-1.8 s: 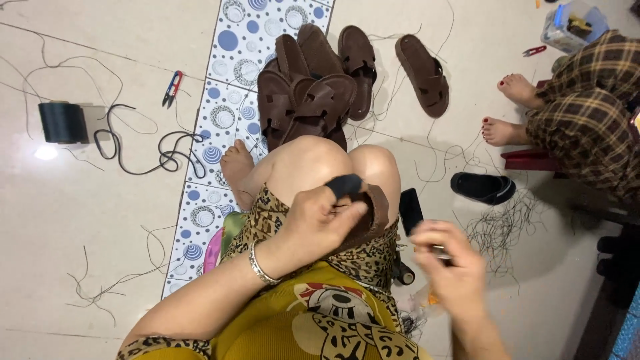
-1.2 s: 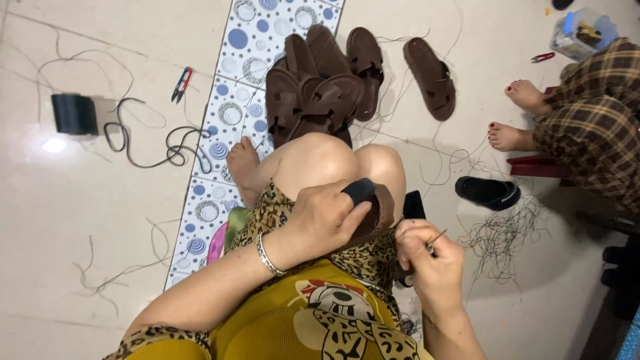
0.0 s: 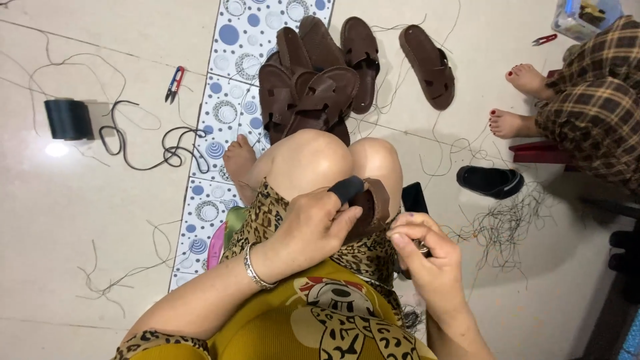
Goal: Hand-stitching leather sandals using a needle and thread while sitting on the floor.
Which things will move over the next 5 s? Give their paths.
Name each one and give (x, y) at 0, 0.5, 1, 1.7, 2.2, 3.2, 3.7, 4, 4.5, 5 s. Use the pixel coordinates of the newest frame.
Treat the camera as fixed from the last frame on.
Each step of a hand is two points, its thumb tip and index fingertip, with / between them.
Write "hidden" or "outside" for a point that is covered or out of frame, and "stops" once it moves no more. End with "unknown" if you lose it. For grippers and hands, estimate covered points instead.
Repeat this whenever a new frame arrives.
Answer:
wooden-handled stitching awl: (421, 249) (425, 251) (419, 246) (411, 238) (451, 206) (396, 210) (394, 214) (459, 232) (435, 235) hidden
dark stitching thread: (392, 222) (391, 224) (401, 203) (319, 182) (307, 198) (280, 183) (296, 187) (393, 213) (396, 216) (355, 218)
left hand: (357, 209)/(331, 224) (360, 223)/(366, 204) (336, 228)/(330, 227) (240, 102)/(269, 122) (222, 164)/(237, 168) (375, 226)/(344, 209) (356, 212)/(356, 226) (361, 194)/(376, 176) (355, 196)/(358, 175) (340, 231)/(338, 219)
right hand: (398, 241)/(393, 236) (395, 250)/(389, 251) (525, 189)/(527, 185) (433, 187)/(419, 224) (441, 218)/(439, 179) (388, 215)/(391, 204) (404, 229)/(395, 208) (441, 239)/(426, 213) (414, 233)/(410, 226) (371, 233)/(364, 219)

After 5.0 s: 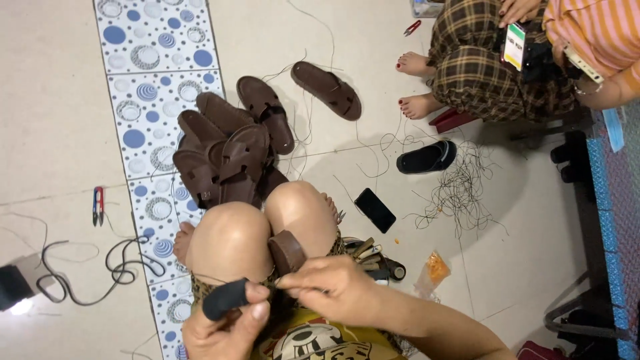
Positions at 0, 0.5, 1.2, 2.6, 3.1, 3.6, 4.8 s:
brown leather sandal: (287, 256) (287, 256) (287, 256) (287, 256) (305, 264) (318, 253) (289, 257)
wooden-handled stitching awl: hidden hidden hidden (373, 269) (359, 279) (364, 262) (344, 262)
dark stitching thread: (272, 285) (336, 239) (239, 264) (261, 295) (302, 291) hidden (290, 277)
left hand: (262, 304)/(257, 293) (257, 308)/(250, 310) (140, 240)/(161, 256) (180, 325)/(179, 339) (300, 300)/(264, 248) (332, 289)/(302, 254) (293, 320)/(260, 329)
right hand: (293, 291)/(281, 282) (436, 156)/(437, 155) (315, 235)/(313, 259) (342, 275)/(347, 247) (367, 287)/(339, 274) (371, 273)/(344, 257) (345, 269)/(342, 254)

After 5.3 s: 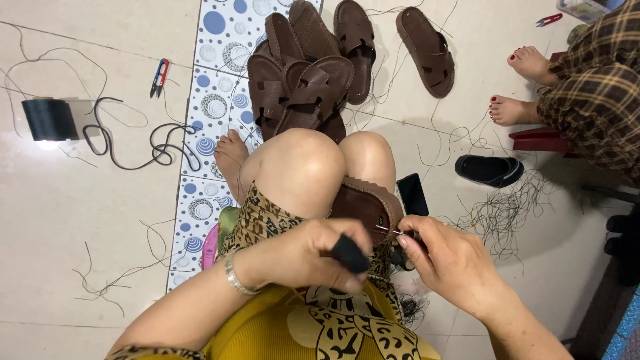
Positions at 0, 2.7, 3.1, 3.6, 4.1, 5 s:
brown leather sandal: (366, 208) (366, 208) (366, 208) (383, 218) (378, 221) (367, 218)
wooden-handled stitching awl: (410, 235) (524, 273) (435, 257) (439, 247) (428, 246) (469, 274)
dark stitching thread: (372, 236) (419, 240) (303, 218) (375, 164) (375, 164) (372, 196)
left hand: (357, 291)/(361, 278) (356, 240)/(356, 227) (168, 149)/(137, 141) (386, 256)/(370, 210) (381, 258)/(372, 211) (374, 264)/(367, 248)
right hand: (404, 242)/(408, 226) (480, 262)/(463, 260) (432, 259)/(414, 231) (439, 274)/(406, 237) (421, 224)/(404, 219) (362, 164)/(364, 172)

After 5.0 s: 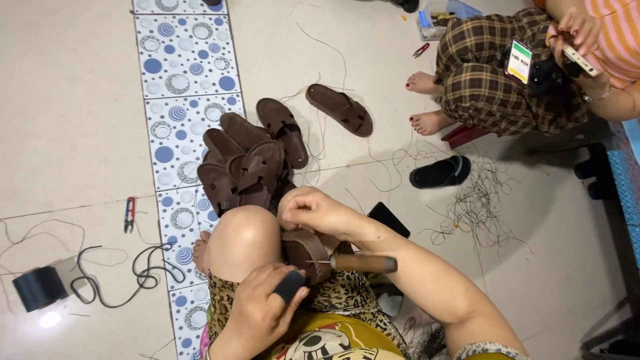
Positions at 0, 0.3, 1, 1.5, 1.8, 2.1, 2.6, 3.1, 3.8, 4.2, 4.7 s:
wooden-handled stitching awl: (358, 263) (358, 263) (358, 263) (337, 257) (350, 257) (391, 268) (390, 299) (371, 276) (360, 283) (354, 286) (354, 238)
dark stitching thread: (300, 235) (336, 246) (251, 275) (304, 265) (223, 271) (231, 270) (330, 269) (329, 279) (340, 242) (271, 265) (280, 259)
left hand: (307, 289)/(297, 277) (289, 287)/(285, 278) (102, 259)/(105, 261) (289, 284)/(283, 301) (298, 272)/(301, 268) (313, 266)/(313, 269) (283, 252)/(288, 240) (274, 260)/(279, 247) (263, 295)/(280, 297) (168, 242)/(173, 275) (254, 269)/(262, 260)
right hand: (286, 213)/(290, 219) (358, 226)/(359, 231) (440, 264)/(430, 247) (326, 267)/(334, 256) (335, 267)/(338, 247) (404, 277)/(364, 255) (379, 266)/(398, 286) (344, 285)/(345, 296) (413, 186)/(412, 166) (335, 251)/(337, 282) (345, 251)/(327, 224)

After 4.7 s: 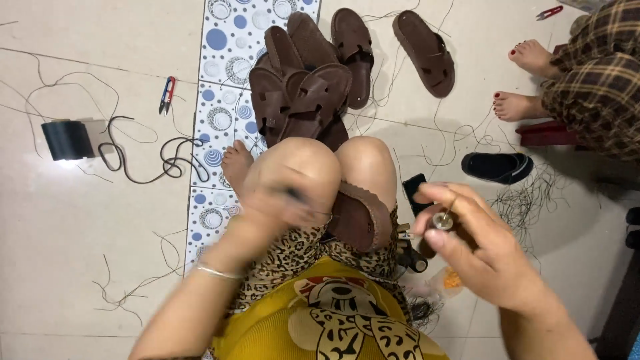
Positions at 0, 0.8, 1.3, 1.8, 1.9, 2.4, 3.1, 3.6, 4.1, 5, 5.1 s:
brown leather sandal: (359, 216) (376, 213) (364, 211) (366, 215) (368, 220) (359, 227) (358, 210) (358, 210) (367, 221) (359, 232) (360, 226)
wooden-handled stitching awl: (438, 228) (434, 232) (405, 229) (429, 247) (483, 247) (418, 278) (424, 233) (421, 237) (410, 232) (415, 273) (415, 270)
dark stitching thread: (345, 218) (278, 204) (278, 204) (283, 212) (425, 239) (382, 249) (334, 206) (353, 214) (281, 217) hidden hidden
left hand: (312, 216)/(321, 210) (388, 253)/(362, 218) (350, 251)/(357, 231) (369, 234)/(358, 250) (358, 219)/(351, 227) (346, 222)/(347, 213) (287, 204)/(316, 205) (326, 193)/(325, 195) (171, 204)/(195, 214) (376, 298)/(373, 228) (377, 290)/(374, 225)
right hand: (428, 241)/(419, 203) (448, 259)/(405, 225) (402, 239)/(400, 220) (453, 266)/(426, 230) (469, 262)/(448, 226) (412, 279)/(391, 271) (406, 226)/(401, 198) (420, 200)/(412, 231) (395, 231)/(390, 195) (414, 290)/(397, 271) (419, 289)/(396, 267)

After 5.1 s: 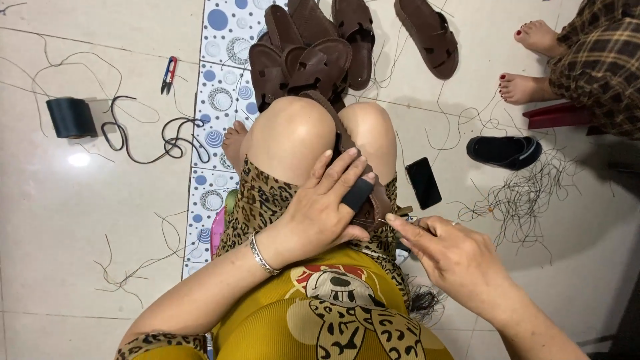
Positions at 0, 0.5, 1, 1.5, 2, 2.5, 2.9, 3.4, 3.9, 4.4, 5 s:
brown leather sandal: (352, 175) (351, 165) (349, 162) (346, 163) (350, 168) (346, 165) (346, 165) (346, 165) (346, 165) (348, 162) (343, 165)
wooden-handled stitching awl: (412, 226) (391, 216) (399, 223) (428, 231) (418, 246) (383, 255) (394, 246) (408, 234) (424, 233) (426, 227) (387, 217)
dark stitching thread: hidden hidden (374, 218) (390, 218) (392, 219) (371, 245) (402, 199) (308, 191) (274, 196) (303, 211) (358, 239)
left hand: (371, 243)/(367, 175) (373, 236)/(370, 168) (361, 226)/(369, 227) (373, 224)/(375, 190) (361, 217)/(354, 207) (362, 252)/(369, 240) (305, 224)/(318, 235) (260, 138)/(285, 154) (169, 139)/(165, 152) (377, 234)/(361, 188) (342, 241)/(343, 242)
right hand: (416, 246)/(391, 220) (389, 225)/(393, 209) (392, 227)/(393, 211) (417, 235)/(408, 231) (406, 233)/(397, 240) (378, 243)/(375, 239) (488, 194)/(501, 172) (425, 189)/(416, 217) (427, 240)/(417, 209) (433, 248)/(393, 219) (393, 225)/(386, 204)

